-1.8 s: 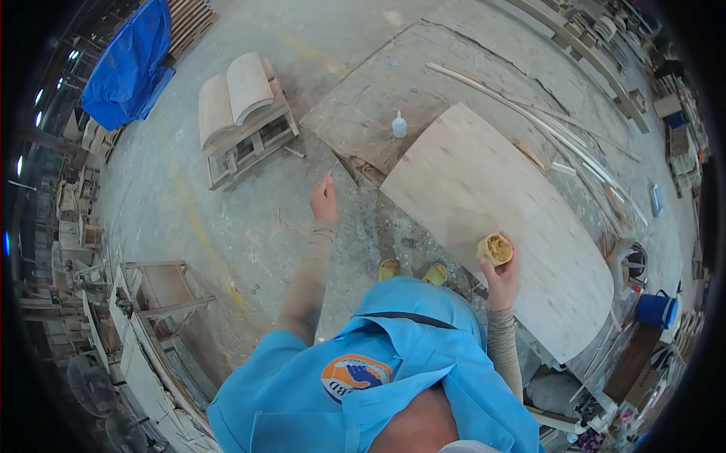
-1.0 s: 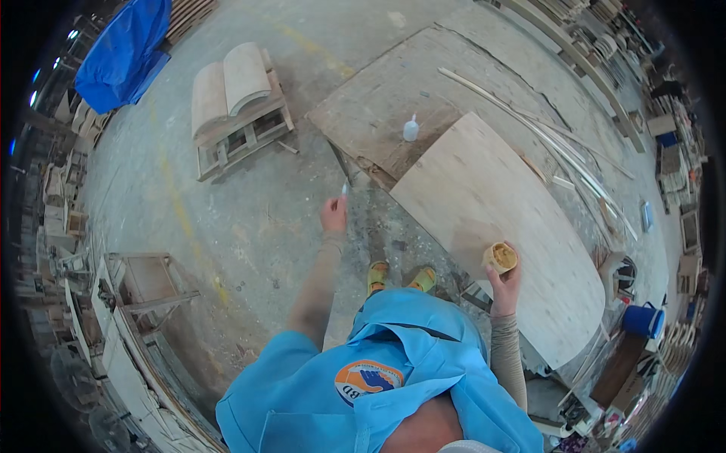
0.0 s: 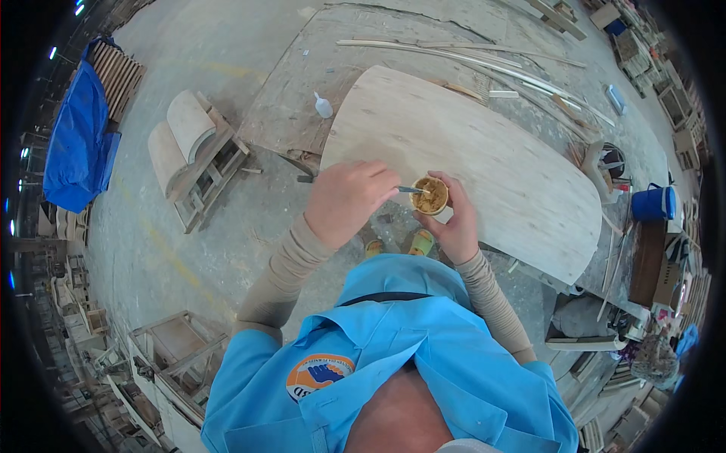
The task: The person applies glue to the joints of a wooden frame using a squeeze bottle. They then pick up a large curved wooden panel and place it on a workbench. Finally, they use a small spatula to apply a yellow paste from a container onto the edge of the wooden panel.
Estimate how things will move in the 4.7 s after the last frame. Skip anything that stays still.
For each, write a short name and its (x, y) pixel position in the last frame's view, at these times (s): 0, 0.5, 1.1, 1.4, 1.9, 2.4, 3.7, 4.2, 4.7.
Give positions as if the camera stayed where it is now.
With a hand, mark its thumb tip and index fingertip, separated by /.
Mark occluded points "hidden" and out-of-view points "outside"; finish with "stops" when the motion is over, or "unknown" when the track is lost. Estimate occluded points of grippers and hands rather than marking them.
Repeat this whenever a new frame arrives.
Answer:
small cup of yellow paste: (430, 196) (424, 205) (417, 203) (430, 191) (492, 150) (508, 143) (517, 142) (486, 141) (437, 142)
small metal spatula: (399, 189) (384, 191) (369, 195) (370, 198) (342, 195) (316, 198) (328, 193) stops
left hand: (392, 194)/(389, 185) (406, 199)/(399, 190) (399, 204)/(389, 194) (382, 201)/(377, 194) (343, 200)/(339, 197) (319, 201)/(317, 194) (334, 195)/(328, 184) stops
right hand: (419, 214)/(432, 173) (416, 223)/(427, 183) (412, 222)/(419, 183) (419, 209)/(429, 169) (478, 164)/(490, 132) (495, 151)/(506, 125) (507, 150)/(518, 129) (475, 150)/(487, 123) (424, 157)/(434, 123)

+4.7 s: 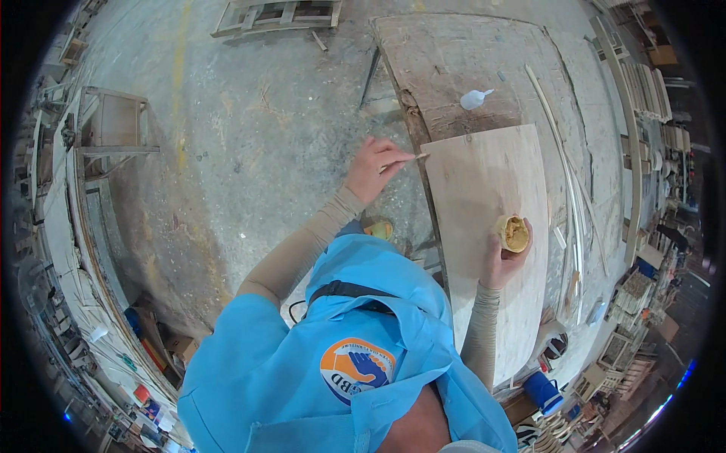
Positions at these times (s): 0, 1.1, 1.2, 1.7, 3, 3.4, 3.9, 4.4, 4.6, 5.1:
small cup of yellow paste: (513, 234) (494, 235) (494, 235) (495, 227) stops
small metal spatula: (399, 162) (480, 193) (480, 192) (478, 202) (476, 202) (466, 200) (467, 199) (471, 199) (470, 201) (436, 172)
left hand: (400, 166)/(410, 159) (500, 218)/(502, 213) (498, 218)/(500, 213) (485, 213)/(486, 205) (485, 216)/(485, 206) (476, 211)/(478, 203) (494, 225)/(498, 215) (493, 223)/(496, 214) (487, 221)/(486, 212) (440, 179)/(438, 175)
right hand: (495, 233)/(525, 219) (476, 229)/(508, 213) stops

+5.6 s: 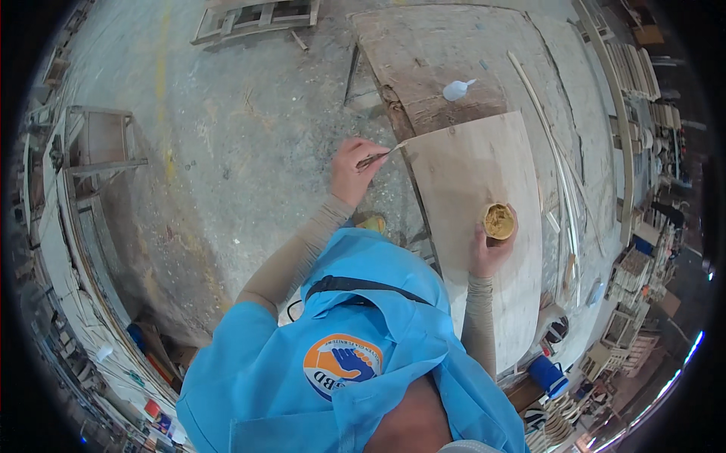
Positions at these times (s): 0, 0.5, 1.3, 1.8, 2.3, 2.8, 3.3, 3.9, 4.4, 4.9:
small cup of yellow paste: (499, 222) (500, 223) (503, 223) (540, 206) (540, 208) (539, 207) (538, 207) (538, 207) (538, 204) (534, 201)
small metal spatula: (377, 157) (384, 158) (381, 156) (382, 157) (389, 157) (384, 154) (385, 155) (392, 160) (386, 152) (384, 151)
left hand: (381, 159)/(384, 150) (388, 161)/(390, 152) (383, 159)/(388, 150) (384, 158)/(390, 148) (391, 159)/(396, 151) (389, 158)/(394, 151) (388, 159)/(390, 153) (392, 163)/(399, 155) (390, 158)/(395, 150) (392, 157)/(399, 148)
right hand: (478, 223)/(507, 205) (478, 224)/(508, 206) (485, 225)/(512, 209) (535, 204)/(541, 199) (535, 205)/(545, 199) (535, 205)/(542, 200) (532, 205)/(542, 200) (532, 204)/(541, 199) (531, 201)/(541, 196) (521, 197)/(537, 191)

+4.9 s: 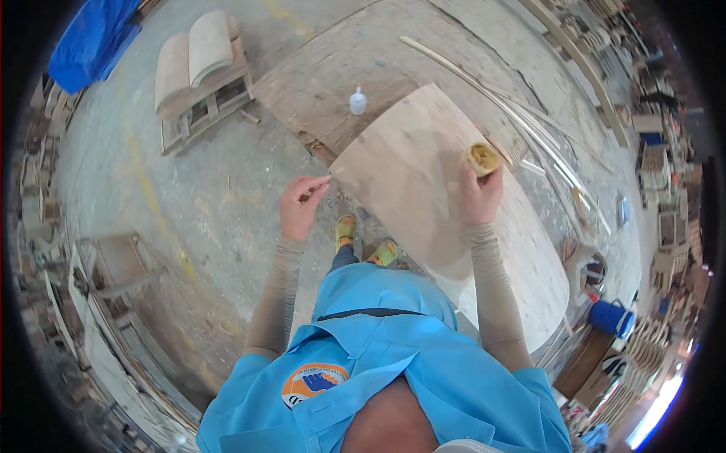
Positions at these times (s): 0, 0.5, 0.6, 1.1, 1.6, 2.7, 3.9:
small cup of yellow paste: (482, 160) (488, 164) (492, 168) (489, 185) (487, 189) stops
small metal spatula: (316, 188) (366, 87) (387, 66) (408, 63) (410, 68) (418, 76) (416, 69)
left hand: (326, 189)/(328, 179) (371, 93)/(381, 85) (388, 71)/(399, 66) (415, 73)/(422, 74) stops
right hand: (465, 164)/(483, 149) (470, 165)/(493, 152) (473, 169)/(497, 157) (471, 182)/(502, 175) (468, 183)/(502, 182) (464, 183)/(500, 179) (463, 185)/(499, 175)

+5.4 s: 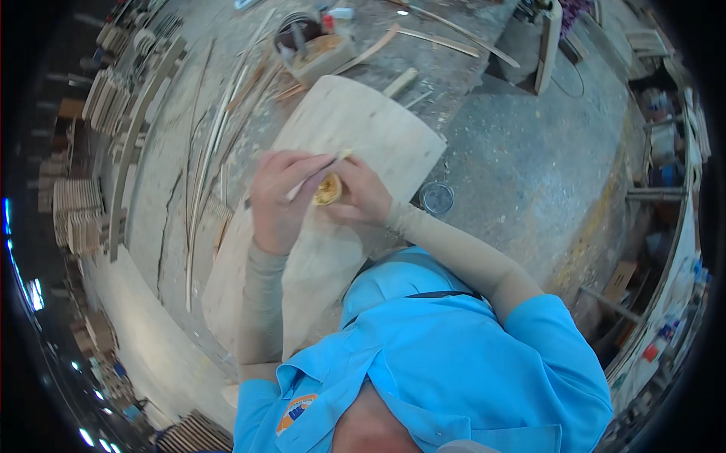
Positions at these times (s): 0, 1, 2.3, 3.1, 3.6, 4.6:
small metal spatula: (301, 185) (392, 128) (389, 137) (389, 129) stops
left hand: (317, 174)/(327, 156) (412, 144)/(425, 140) (411, 143)/(413, 136) (412, 140)/(419, 136) (415, 143)/(422, 141) (411, 144)/(413, 142)
right hand: (324, 213)/(319, 173) (309, 216)/(299, 190) (305, 214)/(307, 193) (304, 212)/(299, 183) stops

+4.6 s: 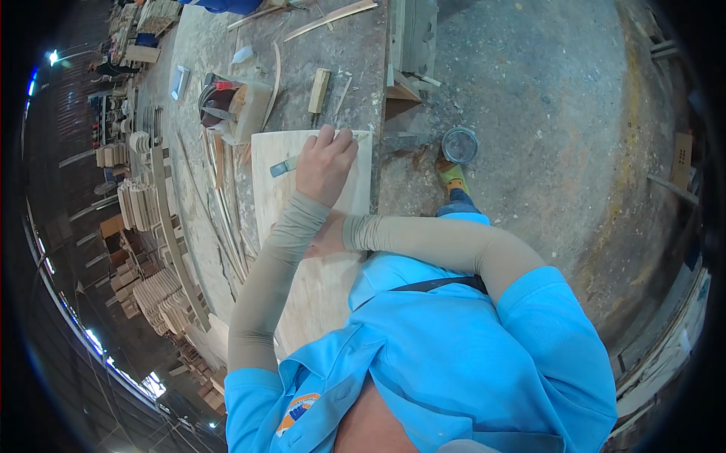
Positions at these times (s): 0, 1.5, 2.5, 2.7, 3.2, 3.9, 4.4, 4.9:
small metal spatula: (320, 154) (307, 164) (266, 277) (271, 279) (270, 277) (269, 276) (295, 189) (312, 146)
left hand: (348, 157)/(348, 152) (335, 156)/(341, 149) (277, 255)/(273, 257) (283, 261)/(280, 259) (280, 253)/(275, 257) (276, 264)/(271, 260) (325, 179)/(322, 170) (340, 146)/(345, 141)
right hand: (297, 259)/(278, 235) (297, 259)/(279, 237) (310, 248)/(284, 226) (311, 248)/(283, 226) (308, 249)/(282, 227) (309, 251)/(281, 229) (309, 251)/(292, 226) (300, 259)/(281, 231)

